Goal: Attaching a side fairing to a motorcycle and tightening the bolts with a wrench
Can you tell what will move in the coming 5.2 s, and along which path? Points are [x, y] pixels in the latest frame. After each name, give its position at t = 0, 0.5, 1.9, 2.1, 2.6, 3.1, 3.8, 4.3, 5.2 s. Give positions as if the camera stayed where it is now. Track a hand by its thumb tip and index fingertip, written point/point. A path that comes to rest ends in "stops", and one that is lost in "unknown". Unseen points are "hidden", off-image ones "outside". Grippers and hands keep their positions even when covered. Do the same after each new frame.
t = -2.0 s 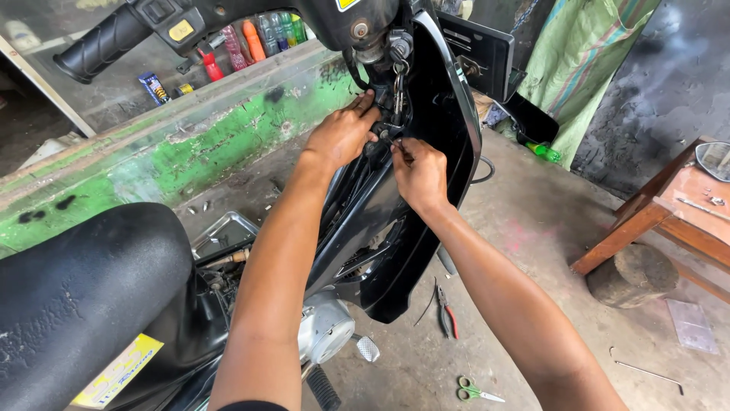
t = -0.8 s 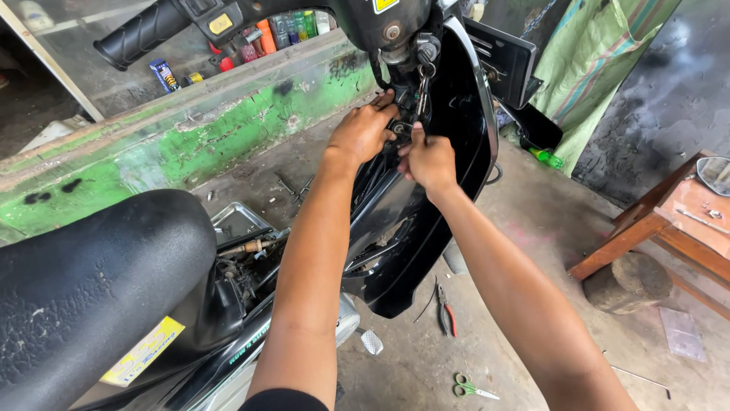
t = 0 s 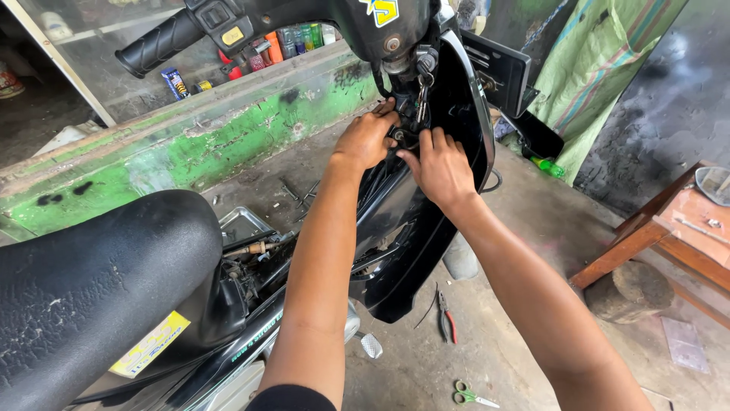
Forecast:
right hand: [405, 153]/[428, 136] [395, 146]/[420, 141] [392, 148]/[414, 150] [418, 134]/[407, 158] [410, 142]/[394, 168] [399, 135]/[406, 158] [407, 144]/[400, 173] [415, 135]/[402, 159] [396, 141]/[413, 150]

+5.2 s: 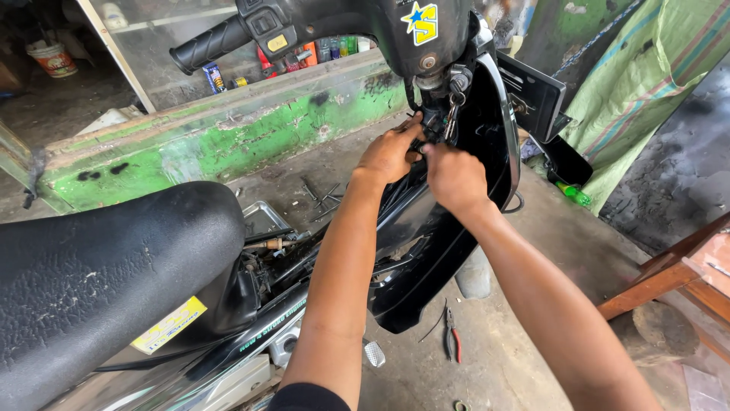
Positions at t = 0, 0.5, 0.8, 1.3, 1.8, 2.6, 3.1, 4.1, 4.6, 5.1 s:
left hand: [420, 159]/[420, 141] [418, 157]/[418, 144] [419, 156]/[421, 143] [418, 157]/[422, 136] [436, 202]/[418, 174] [436, 202]/[411, 180] [437, 204]/[412, 181] [438, 198]/[416, 178] [440, 203]/[417, 180] [434, 198]/[416, 180]
right hand: [425, 152]/[442, 163] [430, 160]/[448, 164] [439, 150]/[438, 179] [428, 153]/[442, 155] [428, 151]/[439, 164] [427, 159]/[436, 180] [428, 175]/[442, 164] [422, 166]/[445, 161] [431, 153]/[443, 164] [430, 173]/[444, 161]

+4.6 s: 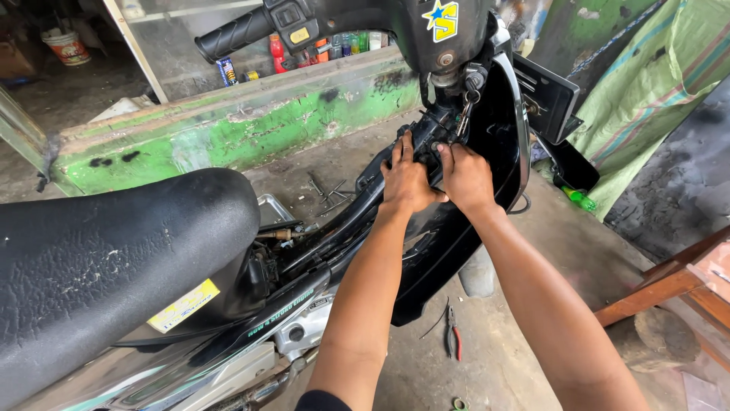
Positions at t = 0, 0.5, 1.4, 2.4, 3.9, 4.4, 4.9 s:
black side fairing: [445, 225] [446, 225] [455, 208] [446, 196] stops
left hand: [446, 197]/[424, 174] [440, 193]/[423, 174] [427, 147]/[437, 122] [418, 157]/[421, 132] [609, 319]/[596, 286] outside/[727, 207] outside
right hand: [439, 147]/[450, 159] [437, 167]/[451, 156] [497, 204]/[512, 172] [493, 245]/[504, 203] [636, 316]/[659, 298] outside outside

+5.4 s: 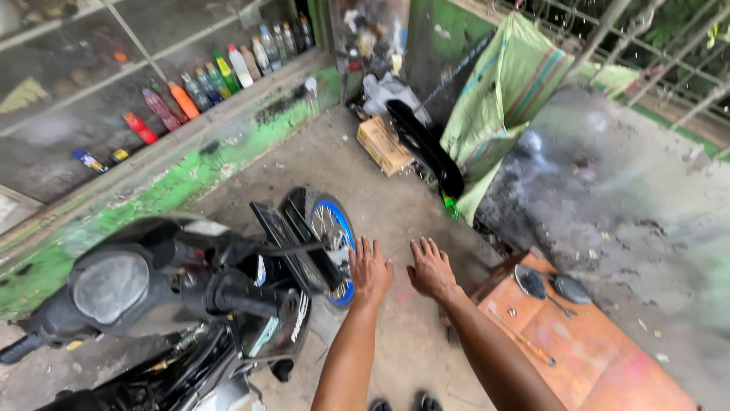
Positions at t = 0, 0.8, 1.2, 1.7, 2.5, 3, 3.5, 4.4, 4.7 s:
T-handle socket wrench: hidden [235, 249] [235, 249] [235, 249] [235, 249] [235, 249] [235, 249] [235, 249] [234, 224]
left hand: [389, 263]/[375, 241] [355, 189]/[337, 181] [324, 162]/[306, 154] [313, 135]/[295, 132] [282, 115]/[265, 117] [267, 123]/[255, 132] [257, 144]/[249, 154] [244, 182]/[234, 192] [246, 184]/[237, 195]
right hand: [408, 270]/[413, 241] [369, 180]/[365, 163] [335, 143]/[331, 127] [318, 106]/[310, 93] [267, 87]/[255, 79] [252, 107]/[236, 105] [240, 133]/[225, 133] [235, 176]/[224, 178] [228, 176]/[220, 180]

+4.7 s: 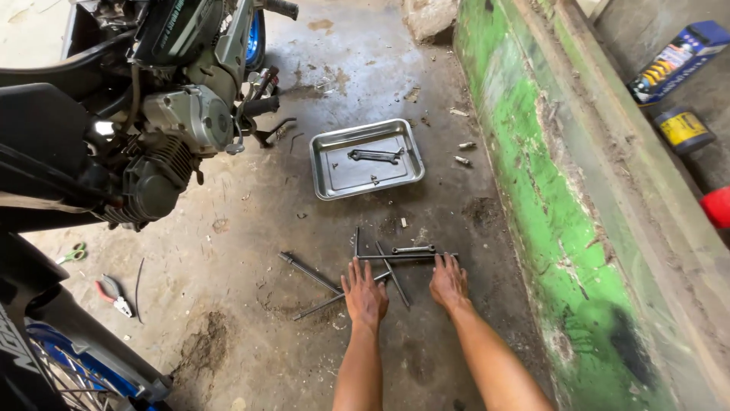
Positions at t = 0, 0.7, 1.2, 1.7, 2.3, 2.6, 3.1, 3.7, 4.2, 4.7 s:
small silver wrench: [413, 250] [414, 224] [405, 243] [342, 262] hidden hidden hidden hidden hidden hidden
left hand: [382, 287]/[366, 262] [390, 277]/[370, 259] [393, 283]/[372, 263] [381, 329]/[355, 299] [159, 388]/[109, 312] outside outside outside outside outside
right hand: [436, 270]/[437, 255] [439, 251]/[431, 241] [437, 266]/[436, 253] [412, 271]/[411, 267] [259, 336]/[269, 323] outside/[57, 384] outside outside outside outside

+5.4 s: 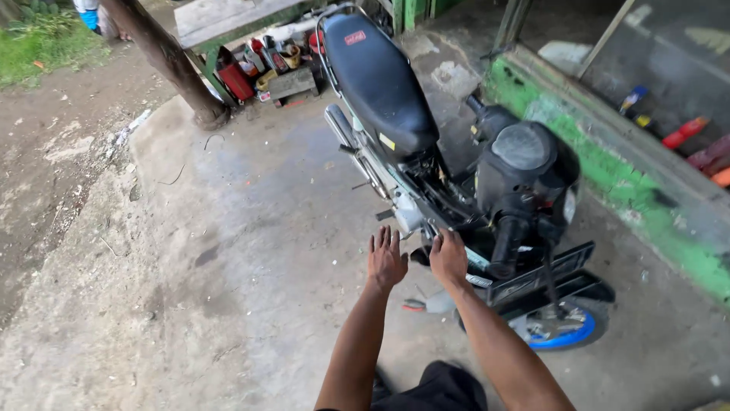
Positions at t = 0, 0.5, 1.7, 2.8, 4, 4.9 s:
small silver wrench: [435, 232] [430, 214] [409, 217] [453, 228] [478, 227] [482, 235]
left hand: [406, 256]/[395, 233] [410, 226]/[402, 202] [400, 210]/[409, 205] [442, 182]/[457, 175] [446, 226]/[467, 205] [444, 225]/[465, 205]
right hand: [438, 237]/[439, 231] [432, 220]/[434, 216] [404, 221]/[412, 220] [447, 224]/[452, 227] [471, 228]/[471, 225] [475, 239]/[473, 233]

